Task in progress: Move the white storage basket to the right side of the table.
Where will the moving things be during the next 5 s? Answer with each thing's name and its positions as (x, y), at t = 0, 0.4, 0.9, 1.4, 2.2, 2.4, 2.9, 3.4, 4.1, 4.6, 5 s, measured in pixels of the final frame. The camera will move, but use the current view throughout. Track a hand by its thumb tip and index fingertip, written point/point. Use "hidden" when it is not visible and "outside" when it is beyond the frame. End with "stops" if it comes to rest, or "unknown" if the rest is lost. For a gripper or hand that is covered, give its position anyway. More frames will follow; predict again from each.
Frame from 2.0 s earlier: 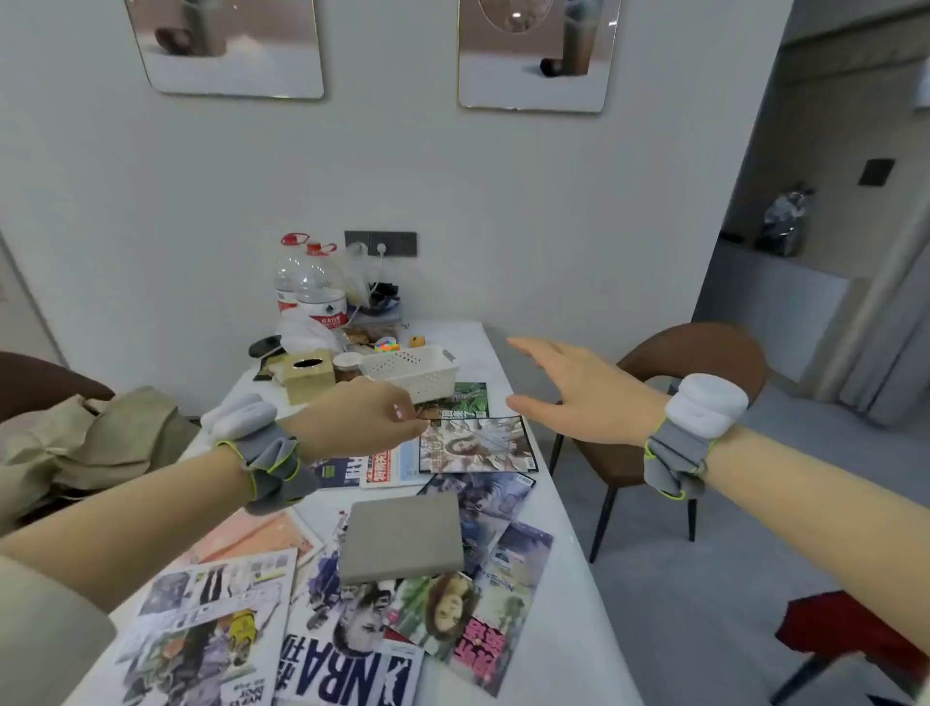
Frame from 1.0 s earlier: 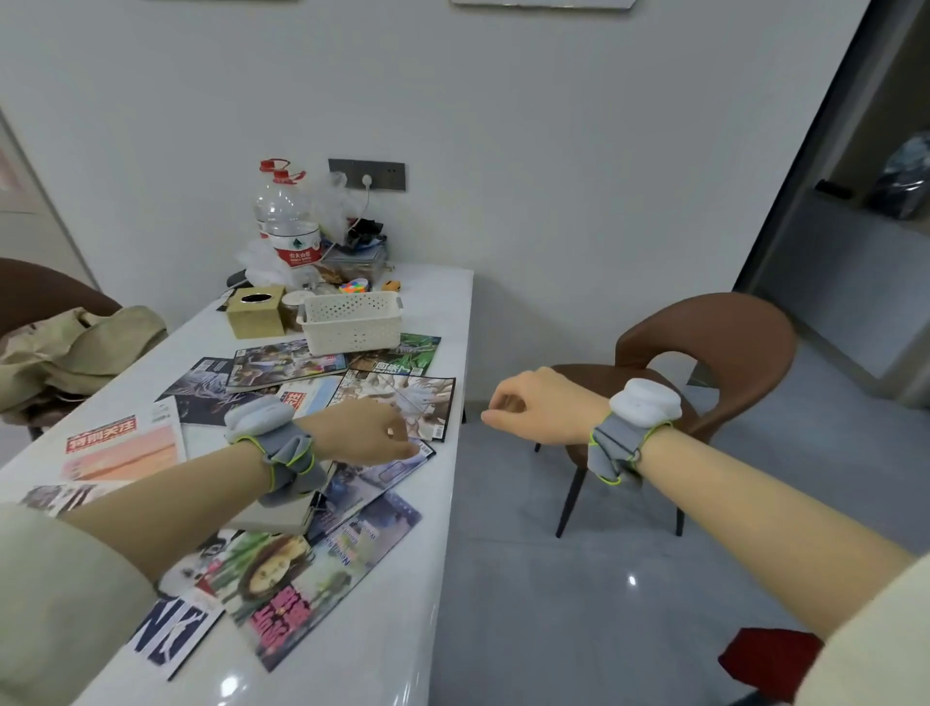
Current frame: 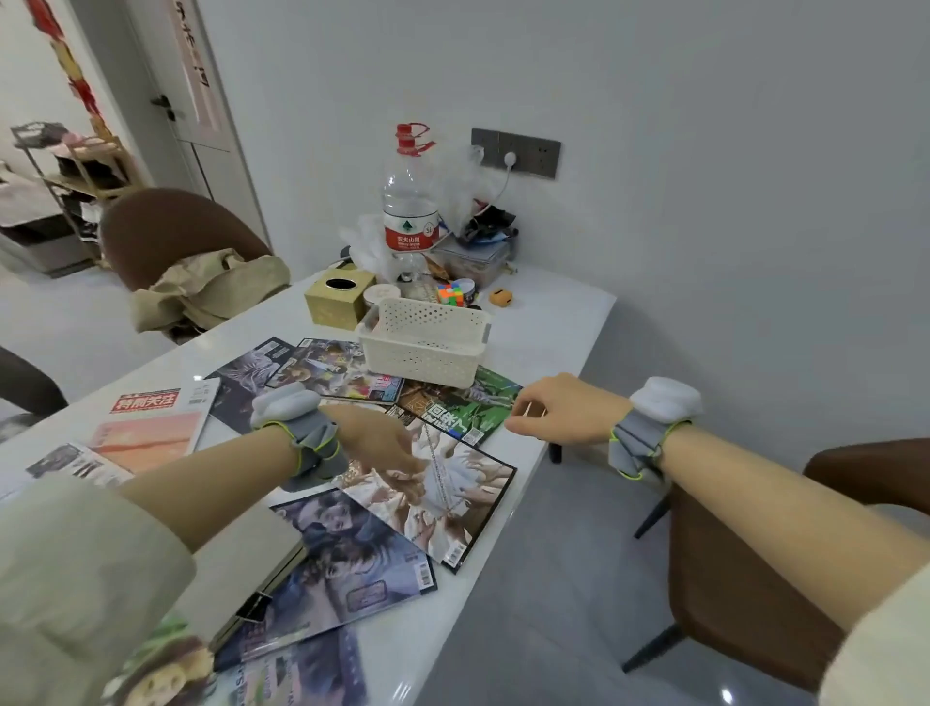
white perforated storage basket: (424, 342) (424, 342) (424, 342) (430, 342) (484, 321) (515, 306) (562, 296) (567, 280) (576, 275) stops
left hand: (430, 465)/(398, 470) (463, 369)/(436, 381) (428, 329)/(397, 303) (390, 326)/(360, 315) (422, 295)/(421, 301) (456, 279)/(457, 283) (516, 267)/(513, 268) (530, 263)/(521, 258) (553, 259)/(532, 250) stops
right hand: (502, 418)/(513, 421) (517, 337)/(519, 338) (488, 329)/(486, 309) (474, 320)/(471, 300) (538, 283)/(536, 282) (571, 271)/(567, 269) (619, 264)/(614, 267) (619, 254)/(612, 253) (597, 282)/(594, 288) (613, 286)/(600, 284) (614, 286)/(606, 286)

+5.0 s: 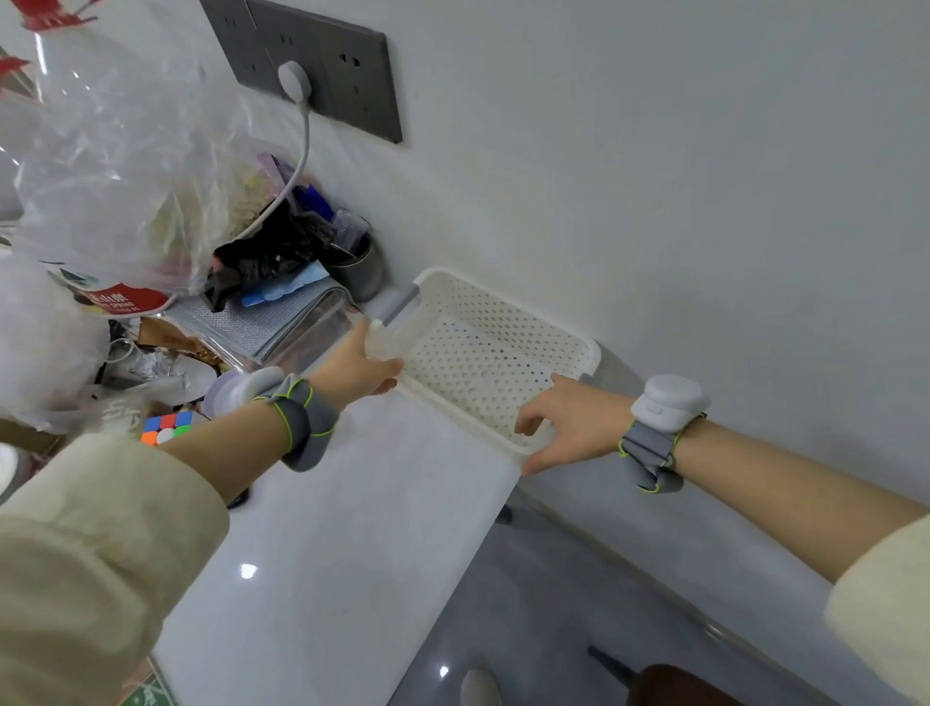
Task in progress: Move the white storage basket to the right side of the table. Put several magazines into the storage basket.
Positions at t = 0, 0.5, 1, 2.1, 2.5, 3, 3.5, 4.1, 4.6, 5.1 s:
white perforated storage basket: (481, 360) (502, 343) stops
green and purple NBA magazine: (145, 689) (145, 689) (145, 689) outside outside outside outside outside outside outside
left hand: (403, 361)/(378, 323) (330, 428)/(331, 429) (80, 639)/(91, 653) outside outside outside outside outside outside outside
right hand: (512, 467)/(511, 431) (411, 431)/(410, 355) (163, 636)/(185, 555) outside outside outside outside outside outside outside

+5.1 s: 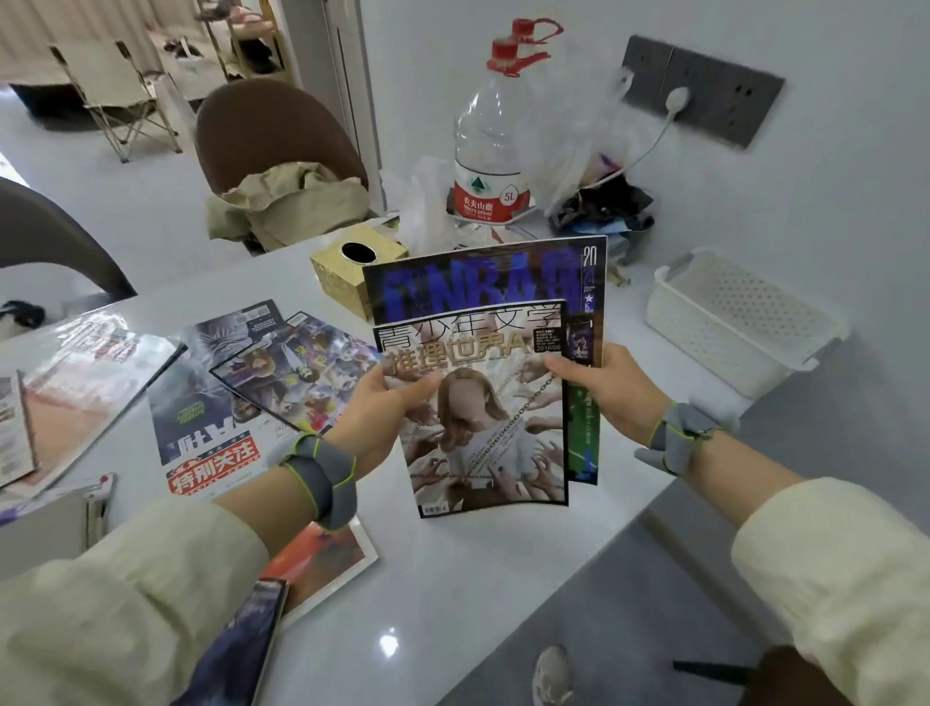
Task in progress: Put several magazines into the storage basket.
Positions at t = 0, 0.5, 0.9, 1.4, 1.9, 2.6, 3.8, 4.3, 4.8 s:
magazine with woman in white on cover: (474, 410) (492, 413) (493, 413) (493, 401) (492, 398) (636, 345) (777, 232) (762, 258) (763, 262)
green and purple NBA magazine: (578, 357) (609, 366) (613, 365) (619, 357) (620, 362) (839, 312) outside (907, 233) (906, 241)
left hand: (441, 376)/(431, 371) (469, 401)/(466, 378) (471, 393)/(471, 374) (475, 387)/(473, 365) (476, 386)/(473, 374) (647, 310)/(605, 314) (789, 186)/(775, 197) (763, 211)/(755, 212) (760, 217)/(746, 220)
right hand: (545, 360)/(531, 354) (569, 376)/(551, 362) (558, 401)/(548, 360) (563, 395)/(547, 357) (565, 404)/(555, 363) (738, 351)/(719, 323) (868, 226)/(867, 208) (833, 261)/(840, 256) (838, 266)/(844, 270)

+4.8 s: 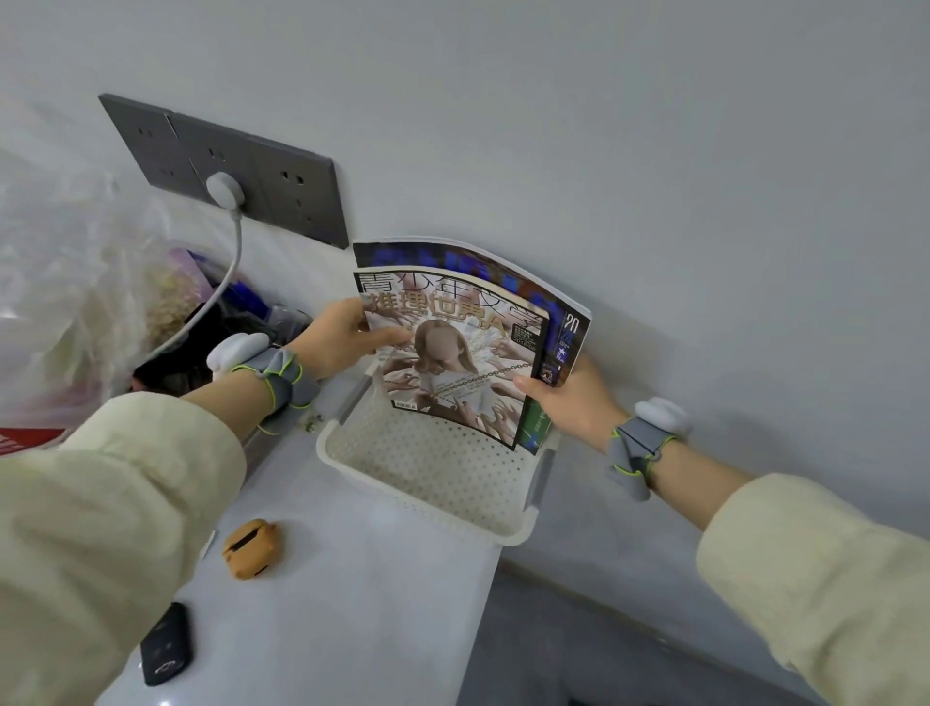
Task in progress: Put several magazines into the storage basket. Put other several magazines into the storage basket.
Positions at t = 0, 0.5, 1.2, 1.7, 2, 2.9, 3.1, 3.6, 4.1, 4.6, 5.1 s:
left hand: (409, 332)/(398, 332) (411, 339)/(394, 326) (396, 340)/(381, 334) (384, 344)/(370, 323) (367, 407)/(370, 418) outside outside outside unknown
right hand: (513, 375)/(524, 365) (530, 382)/(547, 391) (566, 405)/(555, 422) (551, 410)/(546, 423) (528, 429)/(522, 421) (269, 682)/(285, 594) outside/(181, 690) outside outside outside outside

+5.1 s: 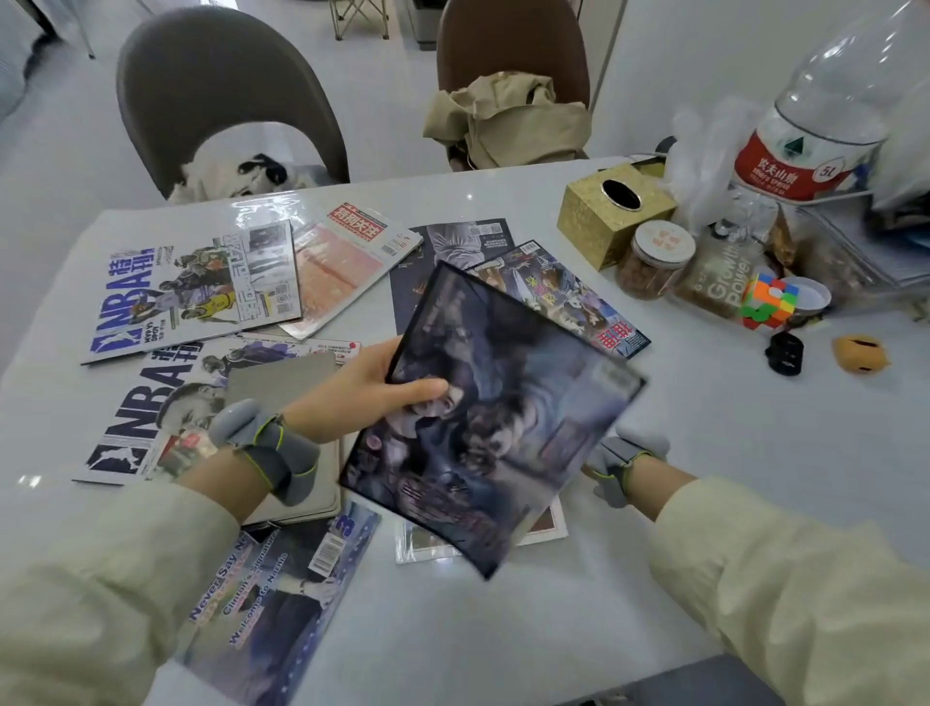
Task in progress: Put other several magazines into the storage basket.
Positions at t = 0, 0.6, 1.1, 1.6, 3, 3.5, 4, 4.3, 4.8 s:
dark blue illustrated magazine: (487, 415) (459, 474) (469, 501) (446, 509) (488, 477) (492, 478) (488, 480) (530, 413) (577, 407)
orange and pale blue magazine with red title: (530, 524) (537, 451) (540, 460) (527, 462) hidden (464, 359) (461, 335) (525, 260) (593, 313)
left hand: (448, 386)/(452, 366) (414, 455)/(420, 437) (483, 452)/(505, 399) (483, 439)/(514, 417) (442, 471)/(400, 456) (461, 459)/(458, 457) (450, 450)/(450, 454) (490, 397)/(494, 398) (554, 414)/(560, 373)
right hand: (535, 433)/(537, 423) (531, 454)/(538, 450) (541, 459)/(545, 452) (546, 455)/(552, 455) (537, 423)/(538, 417) (520, 439)/(550, 400) (515, 422)/(521, 410) (583, 370)/(578, 357) (637, 404)/(633, 356)

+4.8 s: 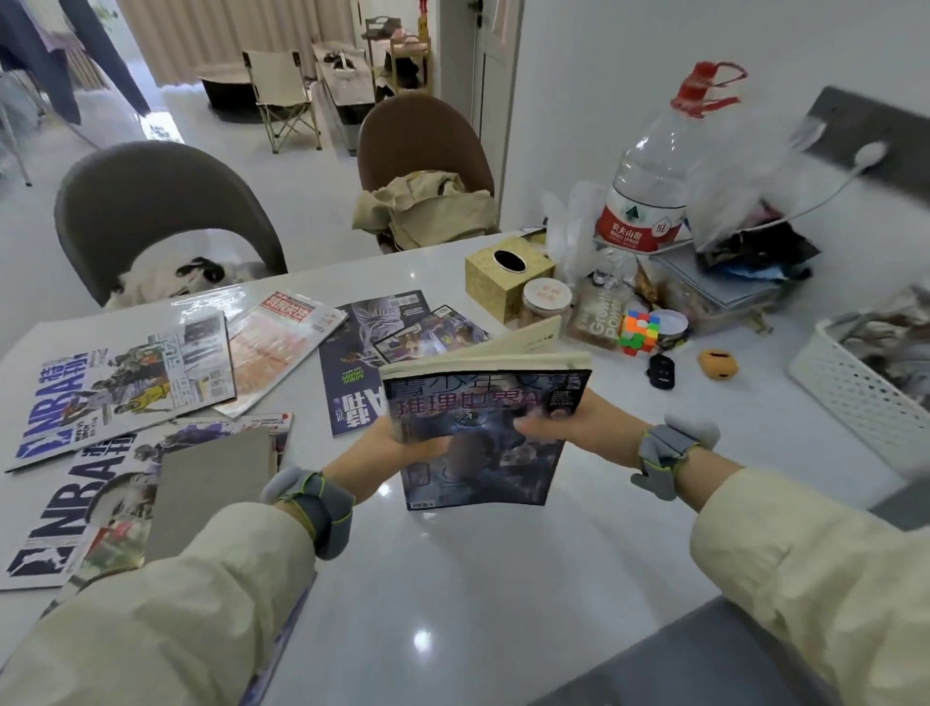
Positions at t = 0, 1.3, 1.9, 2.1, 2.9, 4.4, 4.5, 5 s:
dark blue illustrated magazine: (481, 437) (535, 416) (821, 391) outside outside outside stops
orange and pale blue magazine with red title: (487, 357) (546, 328) (875, 267) outside outside outside outside outside
left hand: (452, 441)/(455, 407) (507, 427)/(508, 408) (779, 376)/(777, 365) (887, 358)/(885, 348) outside outside outside outside
right hand: (512, 421)/(503, 382) (577, 430)/(573, 415) (888, 404)/(866, 387) outside outside outside outside outside

